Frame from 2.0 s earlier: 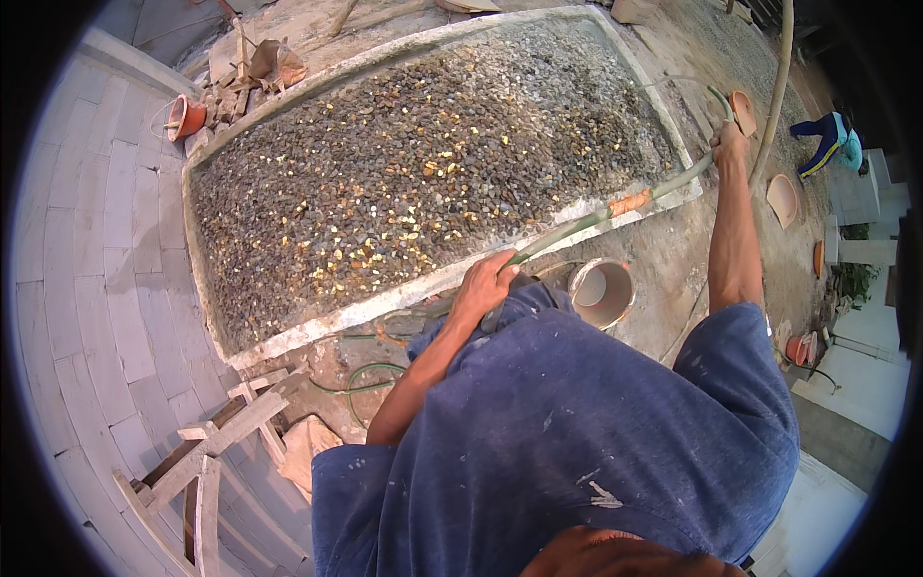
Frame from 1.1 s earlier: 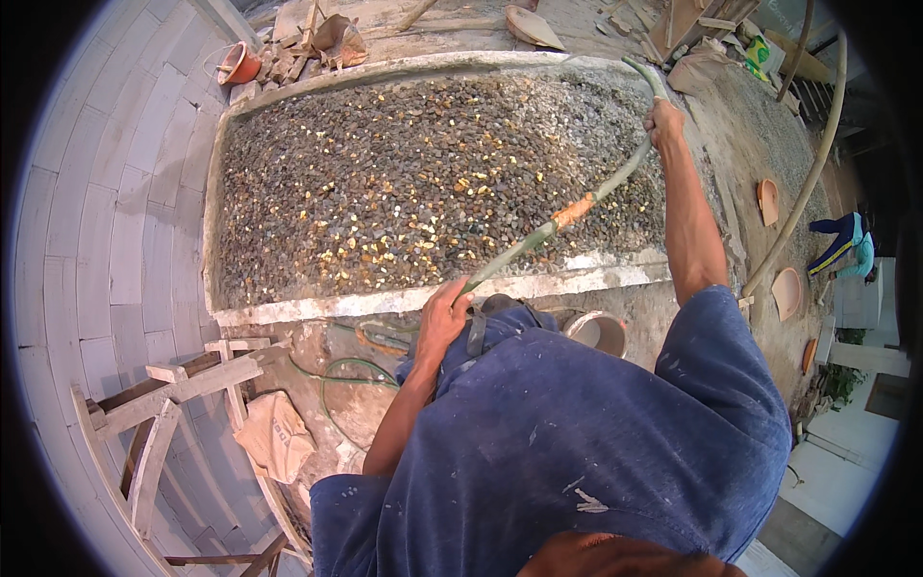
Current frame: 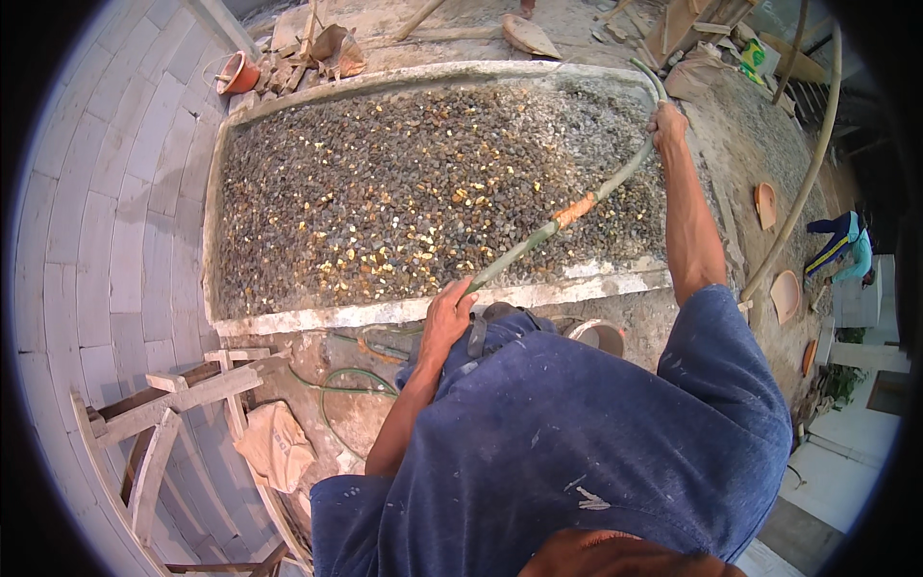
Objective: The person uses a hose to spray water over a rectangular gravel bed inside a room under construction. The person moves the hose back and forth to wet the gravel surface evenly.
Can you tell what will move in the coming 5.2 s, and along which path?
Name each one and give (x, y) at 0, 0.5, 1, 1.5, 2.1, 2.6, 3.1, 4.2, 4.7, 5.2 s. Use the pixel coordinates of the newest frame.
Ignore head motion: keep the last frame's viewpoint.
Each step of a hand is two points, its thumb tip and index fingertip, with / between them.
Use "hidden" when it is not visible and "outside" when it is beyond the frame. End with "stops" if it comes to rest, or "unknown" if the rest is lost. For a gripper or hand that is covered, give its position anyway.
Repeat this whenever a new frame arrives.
green garden hose with orange tape: (574, 209) (582, 209) (592, 209) (605, 206) (614, 205) (598, 208) (570, 214) (542, 215) (522, 218) (506, 221)
left hand: (475, 294)/(470, 278) (481, 289)/(478, 274) (490, 284)/(486, 269) (500, 279)/(496, 262) (507, 274)/(504, 257) (490, 280)/(487, 264) (465, 290)/(462, 274) (441, 298)/(438, 283) (425, 305)/(422, 289) (411, 310)/(409, 295)
right hand: (660, 99)/(658, 105) (669, 102)/(668, 107) (681, 107)/(679, 111) (696, 110)/(693, 114) (709, 117)/(706, 121) (691, 117)/(687, 118) (666, 115)/(663, 119) (639, 108)/(635, 108) (614, 100)/(613, 105) (599, 99)/(596, 104)

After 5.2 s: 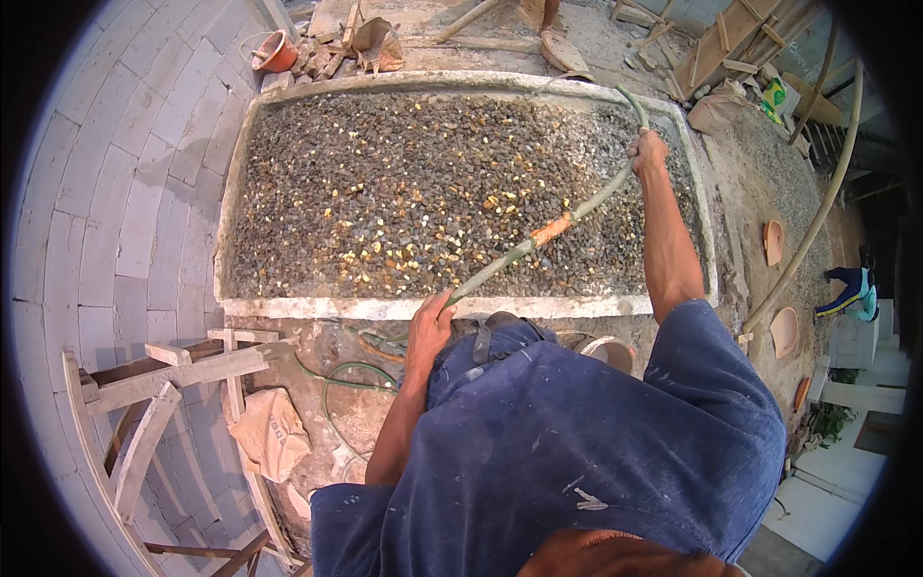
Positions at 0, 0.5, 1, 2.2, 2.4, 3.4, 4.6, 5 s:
green garden hose with orange tape: (551, 229) (544, 233) (556, 244) (654, 247) (666, 244) (675, 236) (691, 227) (698, 226)
left hand: (451, 306)/(449, 291) (440, 306)/(440, 292) (441, 305)/(442, 289) (553, 312)/(545, 306) (570, 309)/(559, 305) (581, 294)/(567, 291) (599, 283)/(584, 271) (608, 280)/(595, 270)
right hand: (641, 127)/(638, 130) (645, 131)/(642, 135) (679, 150)/(676, 153) (727, 176)/(724, 176) (734, 176)/(731, 178) (741, 175)/(739, 177) (758, 173)/(755, 175) (763, 174)/(761, 176)

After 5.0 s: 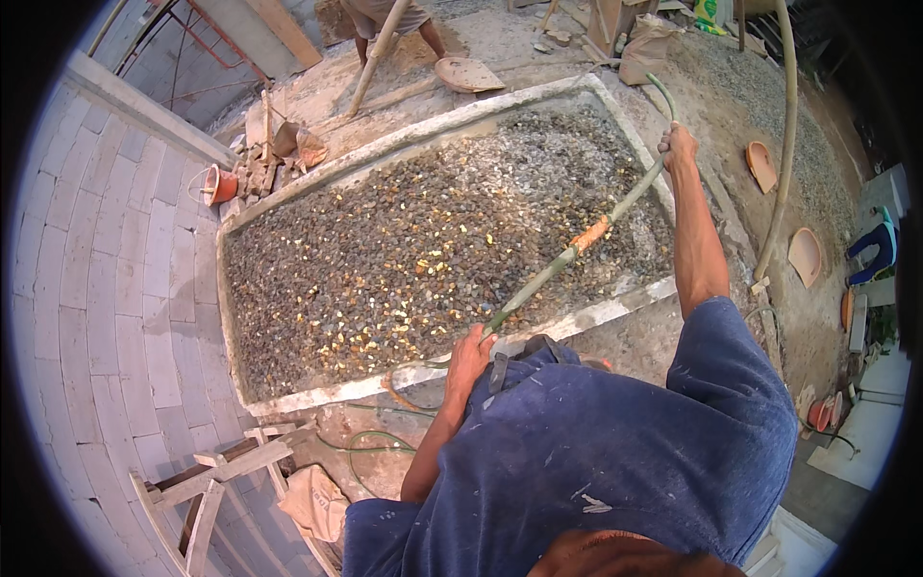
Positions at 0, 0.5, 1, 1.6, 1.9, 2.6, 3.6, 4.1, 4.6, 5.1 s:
green garden hose with orange tape: (590, 235) (601, 234) (608, 232) (613, 238) (612, 247) (602, 265) (594, 296) (594, 311) (592, 329) (588, 339)
left hand: (494, 335)/(482, 328) (503, 332)/(491, 325) (508, 329)/(496, 320) (511, 331)/(499, 323) (507, 336)/(496, 326) (496, 344)/(485, 340) (478, 357)/(470, 349) (475, 360)/(467, 351) (471, 367)/(462, 355) (468, 367)/(461, 357)
right hand: (673, 120)/(671, 125) (686, 124)/(683, 127) (692, 126)/(689, 129) (699, 135)/(696, 139) (703, 151)/(699, 154) (697, 172)/(693, 173) (697, 223)/(694, 225) (701, 250)/(698, 252) (696, 281)/(694, 283) (697, 301)/(695, 302)

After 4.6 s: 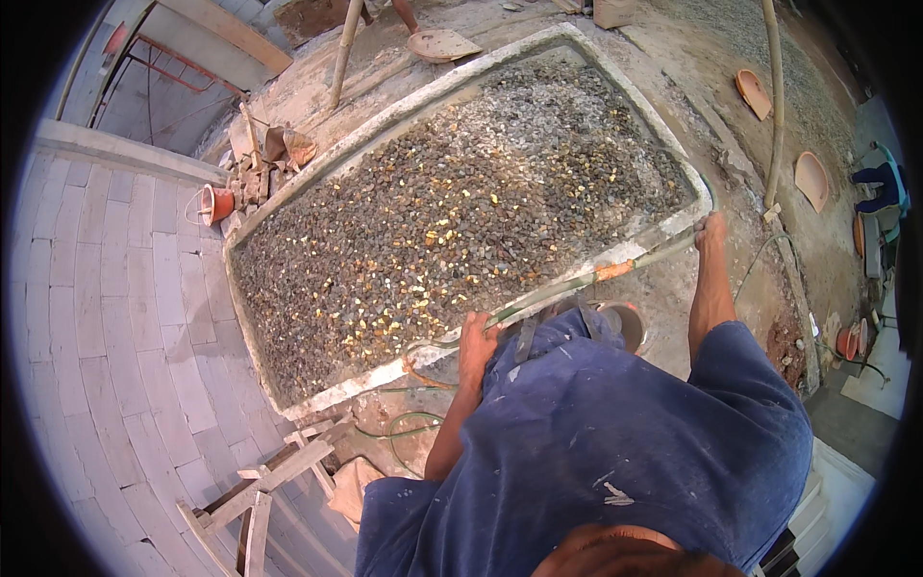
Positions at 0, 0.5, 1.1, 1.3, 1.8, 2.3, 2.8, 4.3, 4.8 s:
green garden hose with orange tape: (613, 270) (611, 280) (610, 277) (615, 283) (613, 290) (598, 296) (572, 312) (568, 334) (547, 346)
left hand: (497, 327)/(487, 317) (494, 328)/(485, 319) (495, 327)/(487, 319) (498, 326)/(490, 320) (496, 326)/(489, 318) (477, 330)/(472, 322) (460, 354)/(453, 347) (451, 400)/(445, 393) (437, 423)/(431, 420)
right hand: (710, 208)/(708, 210) (713, 228)/(712, 230) (715, 223)/(713, 224) (722, 235)/(717, 237) (720, 254)/(717, 254) (702, 255)/(698, 257) (670, 258)/(669, 260) (616, 256)/(612, 255) (560, 263)/(564, 263)

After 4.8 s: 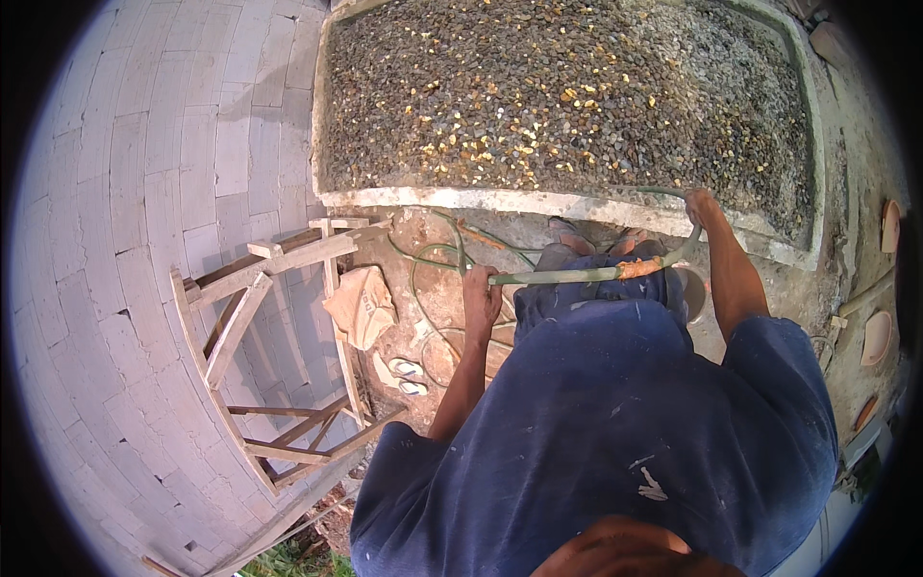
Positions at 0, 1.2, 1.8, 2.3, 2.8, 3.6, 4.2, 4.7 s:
green garden hose with orange tape: (637, 268) (720, 259) (765, 197) (773, 160) (769, 162) (776, 175) (765, 208) (760, 228)
left hand: (499, 279)/(494, 273) (590, 236)/(581, 229) (624, 206)/(611, 205) (637, 190)/(622, 194) (638, 192)/(623, 194) (646, 197)/(630, 202) (637, 208)/(622, 209) (634, 214)/(620, 212)
right hand: (684, 202)/(686, 205) (799, 234)/(797, 234) (870, 165)/(870, 169) unknown

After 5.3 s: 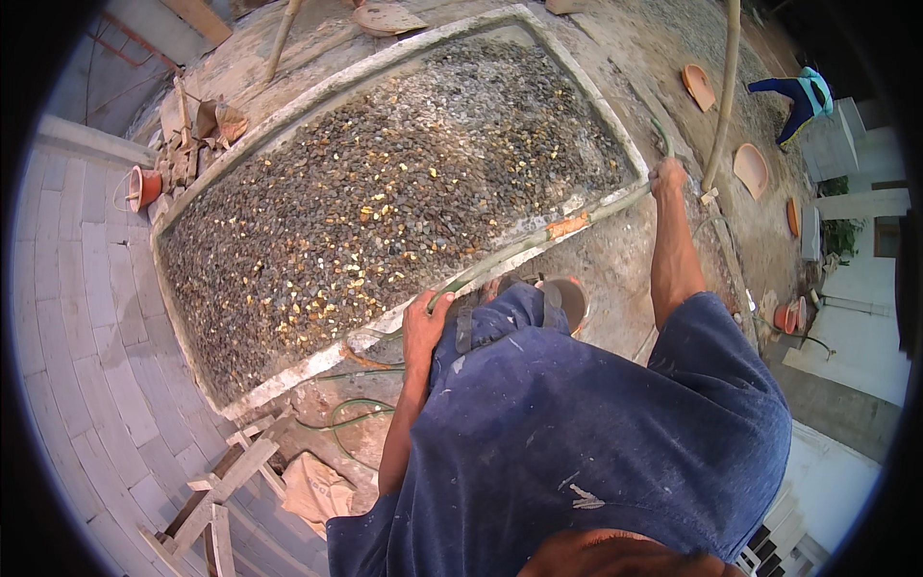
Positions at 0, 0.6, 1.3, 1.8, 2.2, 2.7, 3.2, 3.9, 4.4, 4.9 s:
green garden hose with orange tape: (567, 226) (574, 243) (574, 261) (554, 275) (520, 258) (483, 214) (452, 258) (428, 307) (425, 312) (420, 322)
left hand: (450, 294)/(439, 298) (452, 296)/(441, 299) (451, 302)/(440, 305) (433, 315)/(423, 318) (415, 336)/(408, 338) (400, 325)/(397, 334) (380, 365)/(374, 371) (382, 389)/(380, 396) (379, 380)/(378, 387) (381, 389)/(382, 395)
right hand: (664, 158)/(663, 158) (674, 192)/(674, 194) (674, 223)/(673, 224) (650, 230)/(647, 229) (608, 151)/(604, 153) (563, 78)/(565, 84) (514, 118)/(511, 118) (471, 152)/(464, 158) (468, 154)/(457, 163) (456, 163)/(451, 175)

